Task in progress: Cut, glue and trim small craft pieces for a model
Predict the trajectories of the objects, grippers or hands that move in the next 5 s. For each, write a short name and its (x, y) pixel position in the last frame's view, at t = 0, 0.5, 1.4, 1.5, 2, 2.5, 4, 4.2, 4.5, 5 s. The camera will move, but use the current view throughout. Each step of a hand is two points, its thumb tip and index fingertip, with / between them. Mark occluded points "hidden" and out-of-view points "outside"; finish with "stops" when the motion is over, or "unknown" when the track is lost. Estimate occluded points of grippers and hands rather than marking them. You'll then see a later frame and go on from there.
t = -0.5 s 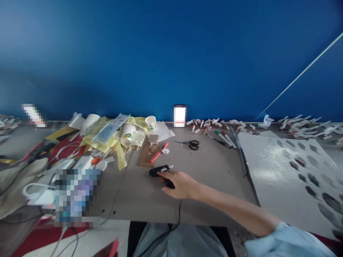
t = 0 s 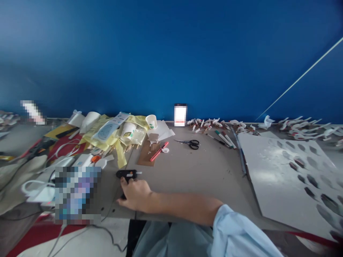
red paper cutout: hidden (148, 217) (171, 140) (159, 136) (165, 141) (183, 173) (168, 193) (171, 185) (173, 180) (165, 181)
red craft knife and pencil: (159, 152) (155, 153) (168, 148) (169, 147) (176, 127) (176, 128) stops
white paper sheet: (163, 131) (163, 131) (163, 131) (163, 131) (163, 131) (163, 131) (163, 131) (163, 131) (163, 131) (156, 130)
right hand: (114, 205)/(121, 179) (160, 150)/(156, 146) (173, 145)/(172, 140) (175, 144)/(174, 142) (181, 130)/(179, 129) (181, 130)/(180, 130) (179, 173)/(176, 174) (168, 145)/(166, 145) (157, 143)/(158, 142) (170, 129)/(171, 131)

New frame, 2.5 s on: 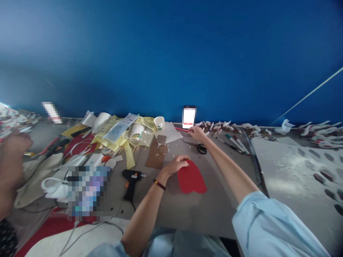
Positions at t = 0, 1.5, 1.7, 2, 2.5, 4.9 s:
red paper cutout: (191, 178) (176, 199) (179, 190) (181, 184) (173, 185) (178, 182)
left hand: (188, 165)/(189, 165) (182, 179)/(184, 180) (186, 176)/(187, 174) (186, 172)/(187, 173) (181, 163)/(180, 166) (160, 173)/(165, 164)
right hand: (189, 132)/(188, 132) (188, 178)/(184, 178) (176, 148)/(174, 148) (165, 145)/(165, 144) (179, 132)/(180, 133) (197, 190)/(194, 196)

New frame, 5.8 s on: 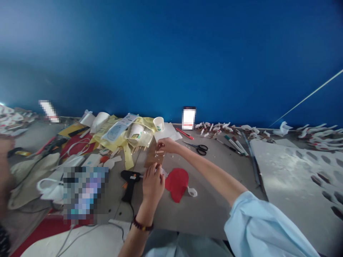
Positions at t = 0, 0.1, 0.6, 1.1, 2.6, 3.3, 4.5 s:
bunch of tiny white paper scraps: (160, 153) (158, 154) (168, 152) (178, 156) stops
right hand: (160, 150)/(157, 148) (157, 150)/(154, 151) (171, 158)/(170, 162) (172, 148)/(167, 151) (170, 143)/(167, 144) (172, 143)/(169, 144) (171, 149)/(168, 152)

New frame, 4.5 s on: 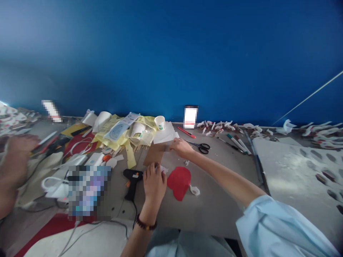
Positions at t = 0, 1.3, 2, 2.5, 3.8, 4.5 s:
red paper cutout: (179, 182) (173, 192) (170, 193) stops
bunch of tiny white paper scraps: (186, 162) (186, 162) (205, 175) hidden (212, 174) (214, 177)
left hand: (161, 172)/(159, 164) (168, 193)/(172, 187) (165, 193)/(169, 188) stops
right hand: (173, 148)/(170, 150) (180, 144)/(175, 146) (203, 167)/(195, 171) (197, 172)/(194, 176) (191, 142)/(188, 143) (222, 172)/(214, 175)

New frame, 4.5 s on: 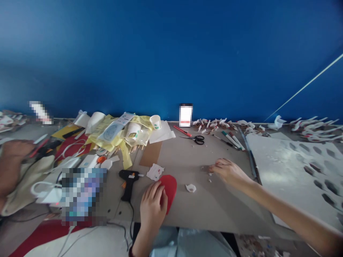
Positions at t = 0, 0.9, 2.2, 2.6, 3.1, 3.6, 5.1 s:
right hand: (217, 169)/(209, 171) (209, 162)/(200, 163) (215, 162)/(207, 163) (218, 149)/(211, 147) (232, 156)/(225, 154) (220, 161)/(215, 157) (212, 173)/(202, 169)

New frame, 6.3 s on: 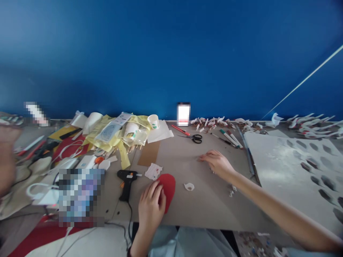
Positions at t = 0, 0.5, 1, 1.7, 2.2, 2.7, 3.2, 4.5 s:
bunch of tiny white paper scraps: (233, 190) (231, 191) (231, 193) (233, 192) (230, 192) (228, 192) (244, 192) hidden
right hand: (209, 159)/(199, 160) (240, 185)/(229, 186) (207, 164)/(198, 166) (246, 188)/(234, 189) (219, 177)/(209, 178) (232, 195)/(222, 196) (252, 187)/(240, 187) unknown

